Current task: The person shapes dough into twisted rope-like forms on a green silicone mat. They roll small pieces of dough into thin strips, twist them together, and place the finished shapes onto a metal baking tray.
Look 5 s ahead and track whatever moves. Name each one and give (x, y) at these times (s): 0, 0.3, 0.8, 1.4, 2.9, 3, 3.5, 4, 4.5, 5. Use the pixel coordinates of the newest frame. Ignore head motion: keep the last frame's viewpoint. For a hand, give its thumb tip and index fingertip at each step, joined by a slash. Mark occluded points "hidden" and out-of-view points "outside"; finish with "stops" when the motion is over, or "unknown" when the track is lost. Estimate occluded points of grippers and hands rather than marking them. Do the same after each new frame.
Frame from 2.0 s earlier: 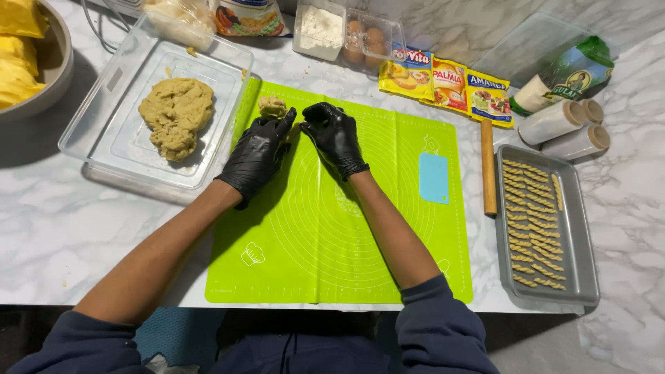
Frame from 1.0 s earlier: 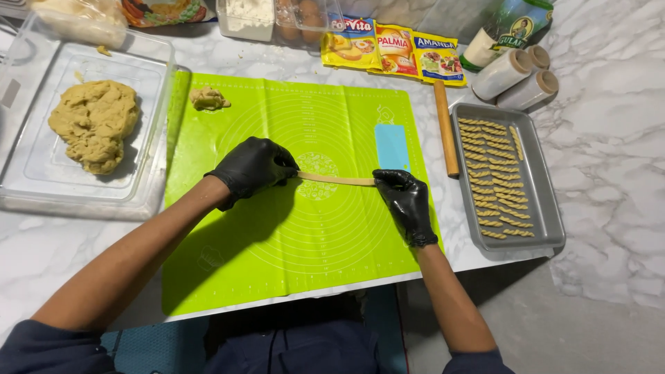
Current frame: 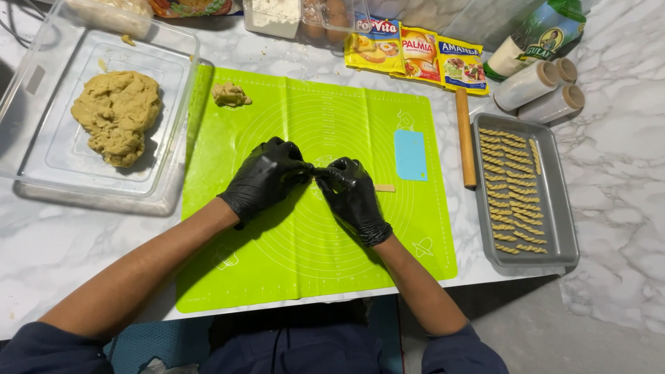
thin dough strip: (335, 181) (336, 182) (339, 183) (336, 185) (365, 190) (356, 188) stops
left hand: (311, 174)/(316, 168) (305, 185)/(299, 183) (317, 195)/(325, 184) (325, 198)/(326, 190) (351, 207)/(362, 184) (353, 208)/(365, 184) (364, 210)/(379, 185) (366, 215)/(377, 196) (381, 222)/(392, 196) (384, 224)/(398, 195)
right hand: (318, 180)/(319, 174) (317, 181)/(315, 176) (328, 183)/(331, 178) (341, 183)/(344, 182) (366, 192)/(369, 187) (368, 191)/(370, 183) (375, 195)/(379, 191) (389, 201)/(390, 192) (398, 200)/(397, 195) (409, 203)/(405, 198)

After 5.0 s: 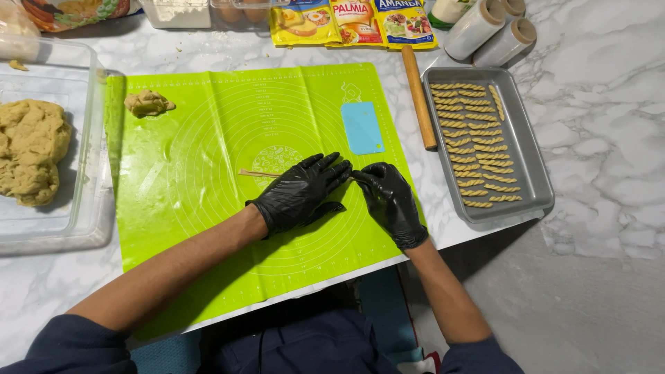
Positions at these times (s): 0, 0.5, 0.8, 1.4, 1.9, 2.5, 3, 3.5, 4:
thin dough strip: (306, 177) (302, 176) (310, 177) (307, 191) (309, 211) (312, 181) (300, 203) (313, 218) (314, 179)
left hand: (342, 206)/(353, 173) (349, 215)/(355, 173) (329, 214)/(329, 156) (306, 240)/(305, 181) (262, 220)/(268, 201) (305, 217)/(308, 168) (290, 259)/(295, 207) (262, 198)/(264, 192) (306, 217)/(310, 171)
right hand: (362, 179)/(356, 175) (347, 200)/(354, 172) (333, 199)/(354, 163) (305, 216)/(328, 171) (350, 219)/(349, 207) (316, 203)/(325, 167) (293, 253)/(305, 205) (353, 221)/(355, 217) (306, 207)/(321, 169)

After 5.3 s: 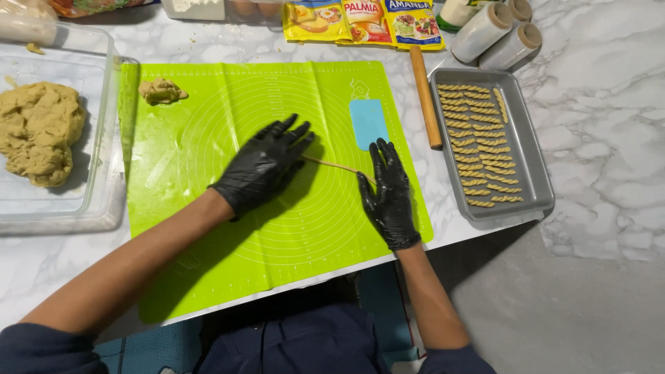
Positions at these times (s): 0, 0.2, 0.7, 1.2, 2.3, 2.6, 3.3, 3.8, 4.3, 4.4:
thin dough strip: (330, 164) (321, 164) (322, 186) (303, 195) (316, 169) (313, 170) (301, 185) (307, 185) (312, 186) (319, 181)
left hand: (305, 164)/(312, 142) (338, 209)/(347, 167) (333, 226)/(340, 178) (264, 212)/(271, 169) (264, 146)/(279, 135) (261, 150)/(276, 132) (255, 150)/(274, 135) (256, 150)/(276, 136) (260, 155)/(277, 137) (266, 158)/(279, 136)
right hand: (361, 173)/(369, 145) (337, 199)/(355, 166) (335, 228)/(358, 190) (308, 279)/(318, 241) (343, 215)/(359, 189) (316, 227)/(342, 191) (319, 259)/(311, 240) (323, 243)/(336, 214) (352, 215)/(352, 199) (354, 213)/(356, 189)

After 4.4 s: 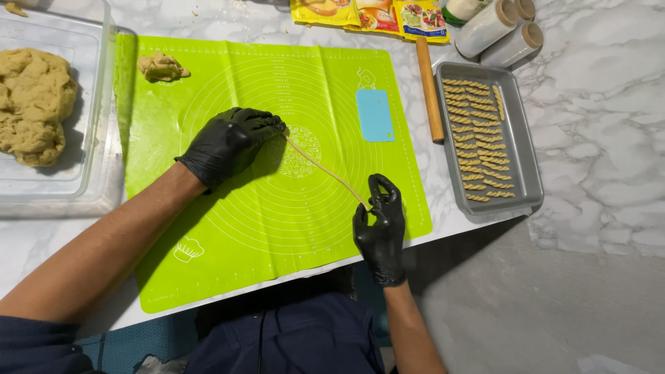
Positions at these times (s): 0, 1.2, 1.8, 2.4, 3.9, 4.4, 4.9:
thin dough strip: (328, 172) (311, 179) (312, 185) (310, 184) (313, 159) (322, 156) (319, 151)
left hand: (274, 147)/(288, 125) (263, 139)/(282, 131) (263, 139)/(281, 131) (265, 140)/(281, 130) (316, 144)/(319, 129) (326, 140)/(330, 125) (305, 138)/(306, 128)
right hand: (362, 206)/(366, 182) (310, 263)/(315, 236) (344, 227)/(347, 215) (301, 267)/(308, 239) (322, 137)/(326, 131) (290, 174)/(332, 137) (333, 167)/(341, 157)

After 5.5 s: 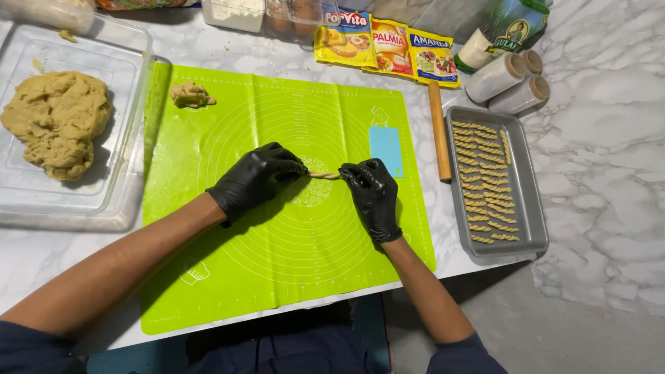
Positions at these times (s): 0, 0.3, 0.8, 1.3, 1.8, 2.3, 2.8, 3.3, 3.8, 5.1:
thin dough strip: (324, 176) (327, 174) (317, 155) (316, 156) (309, 155) (312, 158) (313, 154) (318, 153) (318, 152) hidden
left hand: (298, 180)/(302, 176) (296, 176)/(304, 165) (284, 159)/(293, 152) (284, 155)/(289, 144) (284, 161)/(289, 148) (284, 167)/(285, 163) (286, 164)/(289, 150) (292, 164)/(301, 153) (280, 163)/(294, 153) (333, 168)/(330, 148)
right hand: (342, 169)/(346, 168) (345, 173)/(349, 169) (338, 154)/(327, 123) (334, 160)/(338, 137) (330, 145)/(329, 140) (331, 150)/(332, 146) (335, 148)/(336, 145) (336, 150)/(337, 146) (337, 148)/(340, 143) (370, 155)/(399, 142)

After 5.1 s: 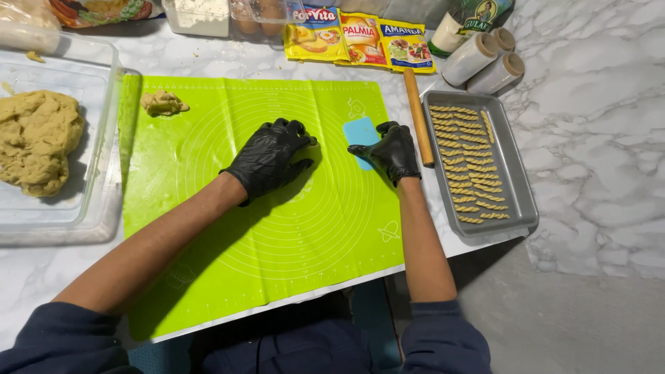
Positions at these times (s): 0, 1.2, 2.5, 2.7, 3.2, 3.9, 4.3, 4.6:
blue plastic dough scraper: (364, 142) (361, 157) (353, 143) stops
small dough lump: (163, 103) (163, 103) (163, 103) (163, 103) (163, 103) (174, 106) (180, 107) (179, 107)
left hand: (312, 162)/(307, 143) (286, 153)/(286, 129) (261, 154)/(255, 145) (268, 160)/(262, 152) (242, 151)/(241, 148) (180, 138)/(161, 90) (186, 132)/(169, 94) (197, 134)/(192, 94)
right hand: (350, 146)/(378, 131) (338, 168)/(354, 145) (347, 144)/(360, 109) (318, 144)/(313, 134) (245, 156)/(247, 153) (169, 101)/(165, 97) (181, 117)/(173, 98) (244, 119)/(231, 103)

